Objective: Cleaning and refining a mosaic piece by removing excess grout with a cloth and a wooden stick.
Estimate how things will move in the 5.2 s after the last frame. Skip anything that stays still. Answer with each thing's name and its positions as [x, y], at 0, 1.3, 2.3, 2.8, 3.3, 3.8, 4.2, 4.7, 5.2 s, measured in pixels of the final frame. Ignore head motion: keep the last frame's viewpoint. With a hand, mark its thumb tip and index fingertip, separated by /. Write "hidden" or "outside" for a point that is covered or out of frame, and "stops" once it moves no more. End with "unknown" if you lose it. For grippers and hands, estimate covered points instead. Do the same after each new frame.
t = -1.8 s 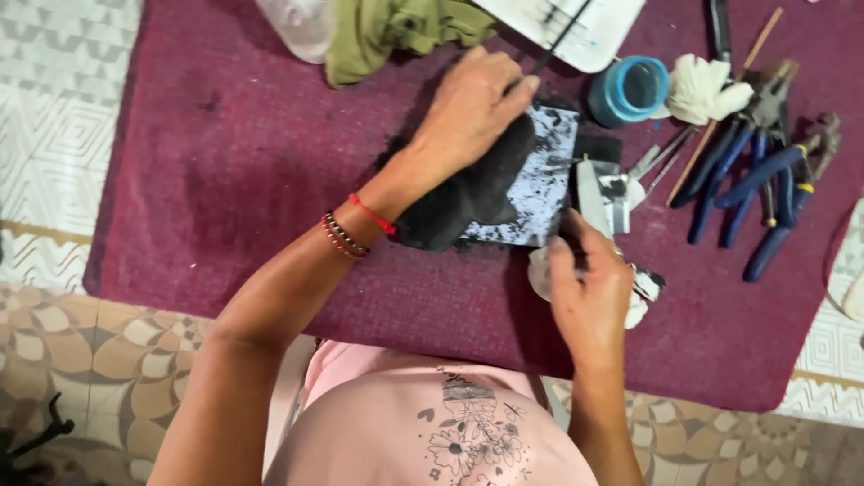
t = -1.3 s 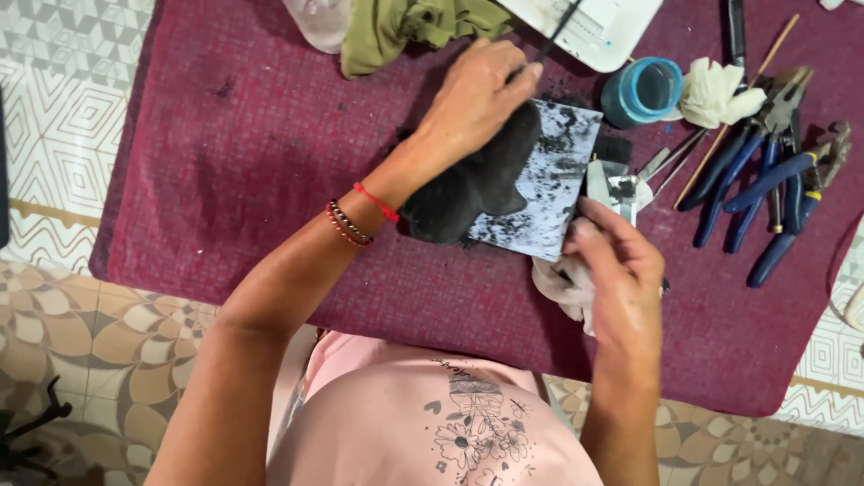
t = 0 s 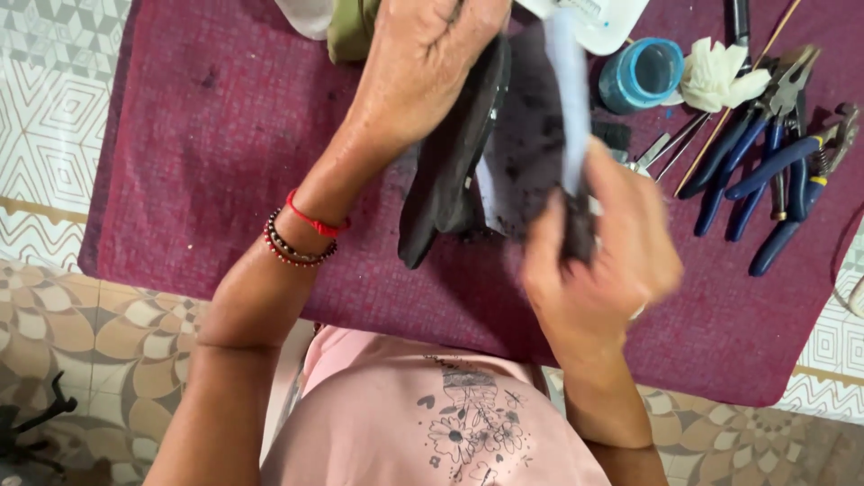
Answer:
hamsa mosaic on a black rod: hidden [493, 178] [549, 182] [501, 156] stops
stained pale blue square board: [547, 128] [525, 180] [503, 169] stops
stained white wiping cloth: [608, 265] [608, 265] [608, 265] [608, 265] [608, 265] [608, 265] [608, 265] [591, 258] [581, 267]
right hand: [562, 186]/[587, 143] [523, 252]/[582, 186] [557, 239]/[606, 118] [511, 218]/[582, 101] [513, 220]/[573, 103] [516, 222]/[558, 114] [553, 222]/[598, 143] [591, 271]/[584, 254] [530, 258]/[551, 223]

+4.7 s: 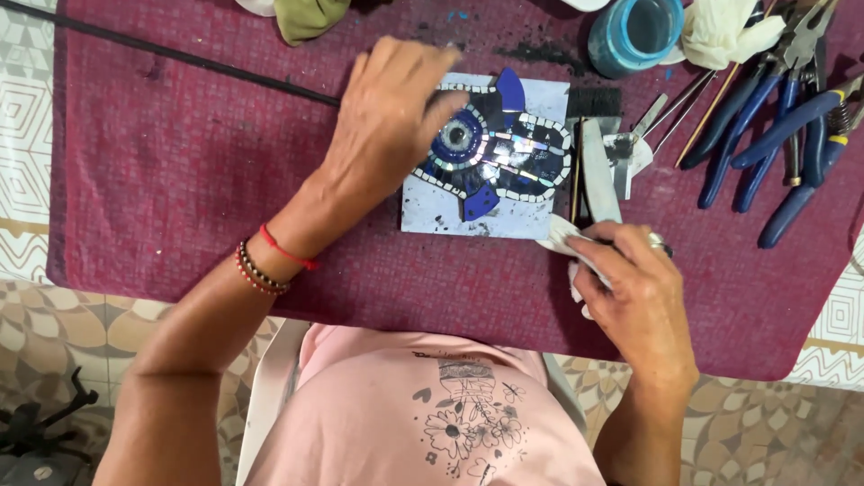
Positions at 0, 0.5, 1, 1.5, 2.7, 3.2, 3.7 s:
hamsa mosaic on a black rod: [486, 146] [482, 143] [461, 141] [448, 144] [408, 171] stops
stained pale blue square board: [485, 158] [481, 154] [480, 156] [485, 155] [394, 228] stops
stained white wiping cloth: [574, 257] [560, 269] stops
clear plastic spray bottle: [257, 5] [257, 5] [257, 5] [257, 5] outside [375, 137] [523, 265]
olive green rag: [311, 16] [311, 16] [311, 16] [311, 16] [311, 16] [336, 96] hidden
left hand: [465, 94]/[455, 52] [348, 119]/[395, 113] [320, 107]/[365, 106] [316, 107]/[356, 107] outside [527, 116]/outside [95, 69]/[74, 73]
right hand: [584, 258]/[575, 242] [517, 249]/[538, 210] [524, 240]/[537, 216] [513, 236]/[542, 212] outside unknown

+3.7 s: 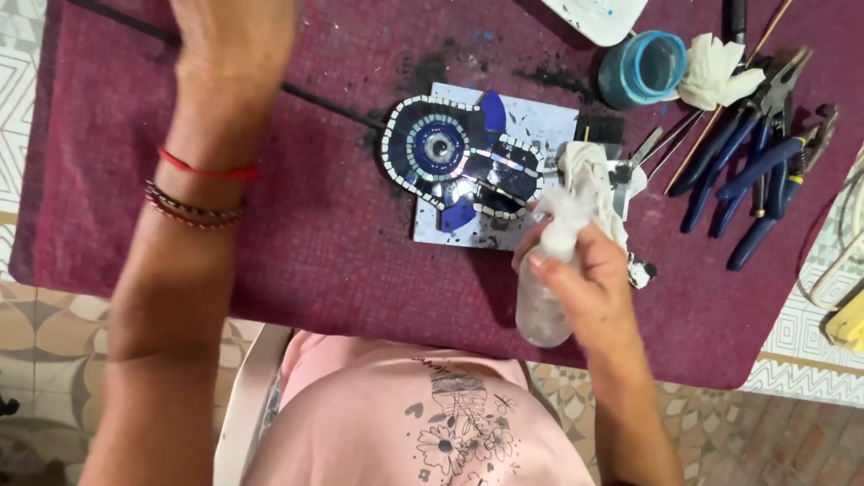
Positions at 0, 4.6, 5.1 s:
clear plastic spray bottle: [549, 277] [563, 279] [415, 30]
right hand: [535, 256]/[530, 221] [548, 274]/[550, 246] [573, 221]/[646, 143]

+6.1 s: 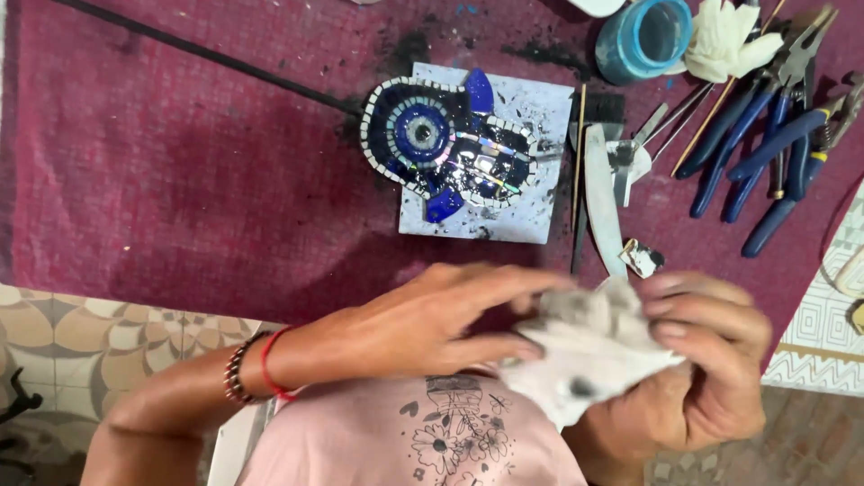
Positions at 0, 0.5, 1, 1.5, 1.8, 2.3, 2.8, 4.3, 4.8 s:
stained white wiping cloth: [591, 348] [538, 281] [494, 320] [497, 216] [454, 205] [472, 238] [446, 238] [497, 224] [498, 219]
left hand: [534, 367]/[570, 284] [463, 328]/[476, 318] [466, 325]/[477, 299] [439, 267]/[455, 256] [337, 70]/[347, 71] [349, 102]/[350, 103] [351, 104]/[343, 106] [354, 111]/[352, 75] [484, 262]/[458, 216]
right hand: [639, 356]/[663, 335] [648, 316]/[638, 309] [521, 370]/[537, 364] [513, 236]/[530, 205] [484, 223]/[454, 199] [469, 240]/[479, 238] [450, 242]/[451, 250] [529, 221]/[527, 220] [536, 264]/[547, 210]

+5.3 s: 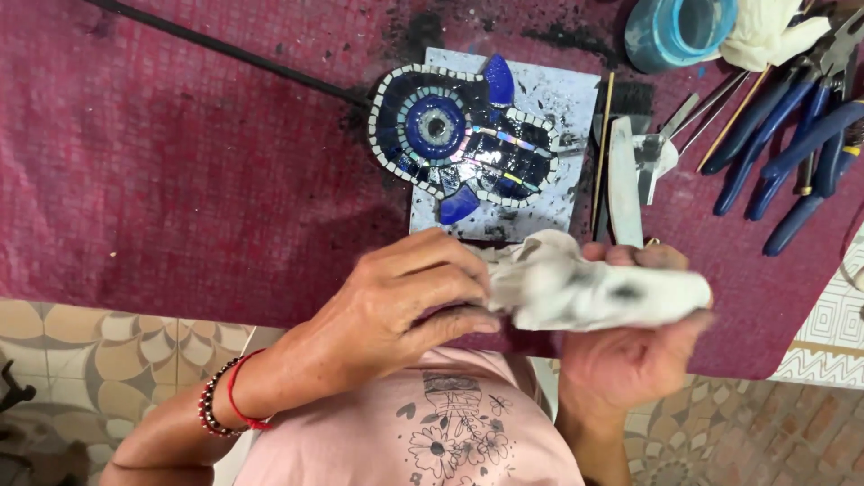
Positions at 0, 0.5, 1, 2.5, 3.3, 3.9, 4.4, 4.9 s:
stained white wiping cloth: [587, 288] [513, 190] [504, 194] [526, 163] [500, 126] [495, 123] [498, 128] [506, 79]
left hand: [496, 325]/[489, 307] [367, 158]/[378, 108] [326, 89]/[356, 79] [313, 106]/[362, 83] [320, 85]/[362, 85] [326, 83]/[362, 83] stops
right hand: [703, 324]/[650, 262] [524, 194]/[518, 188] [514, 202]/[508, 198] [543, 185]/[523, 158] [535, 155]/[503, 121] [536, 155]/[491, 128] [536, 143]/[496, 137] [536, 119]/[501, 68]

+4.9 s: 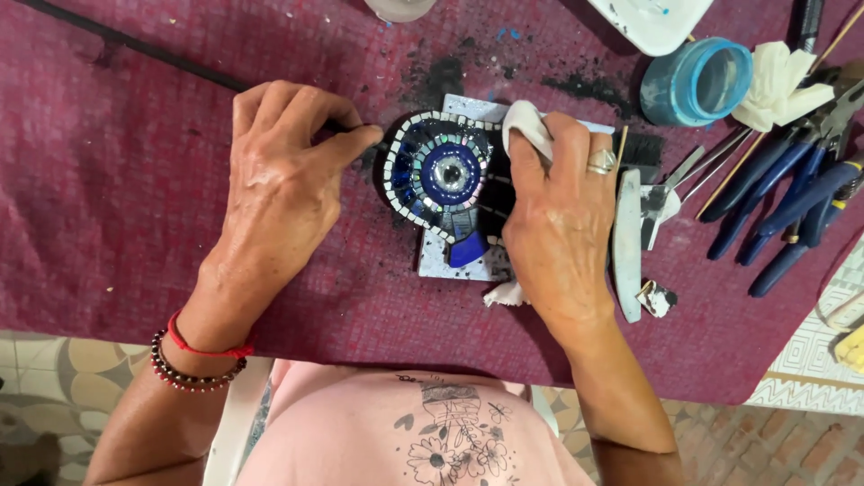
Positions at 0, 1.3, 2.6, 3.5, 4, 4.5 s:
stained white wiping cloth: [527, 132] [576, 216] [569, 226] [535, 263] [558, 241] [592, 262]
right hand: [553, 173]/[522, 122] [601, 261]/[576, 204] [587, 267]/[566, 229] [529, 271]/[525, 258] [576, 264]/[559, 243] [612, 265]/[574, 253]

